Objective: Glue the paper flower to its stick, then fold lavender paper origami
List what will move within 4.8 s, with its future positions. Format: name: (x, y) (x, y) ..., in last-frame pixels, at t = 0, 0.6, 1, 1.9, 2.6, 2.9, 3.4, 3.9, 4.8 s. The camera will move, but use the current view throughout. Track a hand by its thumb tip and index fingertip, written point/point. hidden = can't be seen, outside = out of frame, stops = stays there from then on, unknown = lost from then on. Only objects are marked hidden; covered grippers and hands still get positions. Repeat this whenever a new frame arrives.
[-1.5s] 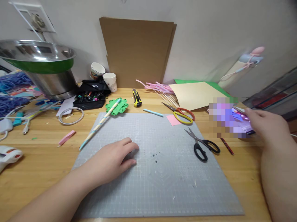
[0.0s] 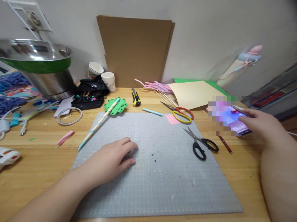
cream paper sheet: (194, 94) (194, 94) (194, 94) (194, 94) (194, 94) (194, 94) (194, 94) (196, 83) (191, 82)
green paper sheet: (210, 83) (210, 83) (210, 83) (210, 83) (210, 83) (210, 83) (210, 83) (210, 83) (190, 89)
right hand: (238, 118)/(237, 114) (237, 117)/(237, 115) (236, 116)/(237, 115) (237, 117)/(238, 114) (236, 116)/(238, 115) (244, 105)/(248, 101) (202, 112)/(191, 108) (188, 102)/(186, 94) (194, 89)/(203, 76)

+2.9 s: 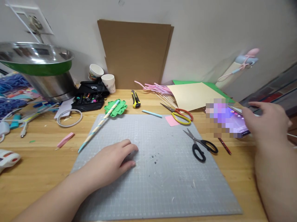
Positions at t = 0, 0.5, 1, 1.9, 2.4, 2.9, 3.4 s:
cream paper sheet: (193, 96) (193, 96) (195, 85) (190, 84) (191, 85) (188, 84) (189, 84)
green paper sheet: (209, 85) (209, 85) (209, 85) (189, 91) (187, 91) (187, 89) (187, 87)
right hand: (242, 107)/(246, 103) (201, 114)/(190, 110) (187, 103)/(185, 96) (193, 91)/(202, 78) (188, 101)/(192, 82) (192, 98)/(193, 81) (192, 96)/(194, 82)

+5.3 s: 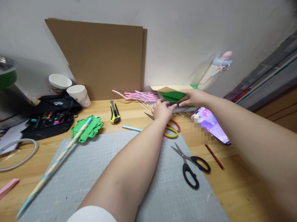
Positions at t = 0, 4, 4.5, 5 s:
lavender paper sheet: (178, 109) outside outside outside
cream paper sheet: (172, 89) (177, 98) stops
green paper sheet: (173, 96) (181, 109) stops
right hand: (178, 106)/(172, 96) outside outside unknown

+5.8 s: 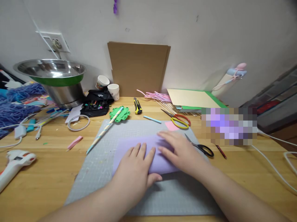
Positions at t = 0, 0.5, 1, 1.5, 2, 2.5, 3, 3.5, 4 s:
lavender paper sheet: (149, 154) (151, 153) (156, 168) (148, 170) stops
left hand: (161, 177)/(154, 149) (158, 178)/(154, 152) (145, 182)/(164, 171) (153, 183)/(159, 172) (154, 183)/(160, 171) (154, 182)/(160, 172) (152, 185)/(161, 171) (154, 186)/(160, 170) (154, 183)/(160, 170)
right hand: (161, 147)/(158, 133) (164, 142)/(158, 134) (161, 146)/(167, 154) (159, 156)/(154, 155) (159, 157)/(153, 154) (163, 147)/(157, 147) (170, 147)/(166, 150) (169, 148)/(166, 151) (165, 153)/(162, 154)

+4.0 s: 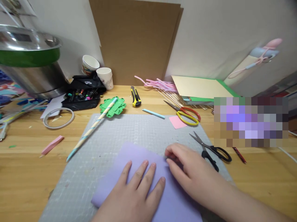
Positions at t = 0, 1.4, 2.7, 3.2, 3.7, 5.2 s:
lavender paper sheet: (149, 184) (157, 195) (158, 218) (142, 212) (147, 211) (152, 160)
left hand: (156, 202)/(164, 181) (130, 154)/(124, 129) (136, 159)/(136, 135) (124, 145)/(116, 147) (129, 150)/(120, 158) outside
right hand: (171, 160)/(166, 161) (161, 158)/(168, 160) (158, 174)/(150, 170) (145, 173)/(138, 167) (154, 173)/(144, 165) (179, 207)/(149, 201)

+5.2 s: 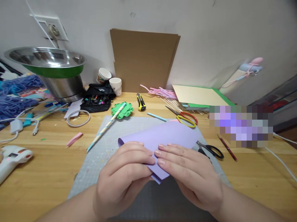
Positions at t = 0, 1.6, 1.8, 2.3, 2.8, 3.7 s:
lavender paper sheet: (158, 141) (145, 149) (148, 148) (146, 142) (149, 142) (149, 142)
left hand: (153, 174)/(157, 178) (103, 119)/(102, 120) (113, 118)/(110, 120) (109, 118)/(107, 119) (112, 120)/(109, 120) (114, 120)/(111, 119)
right hand: (175, 172)/(156, 165) (177, 141)/(172, 130) (177, 132)/(172, 125) (180, 130)/(186, 136) (183, 129)/(192, 134) (182, 128)/(177, 130)

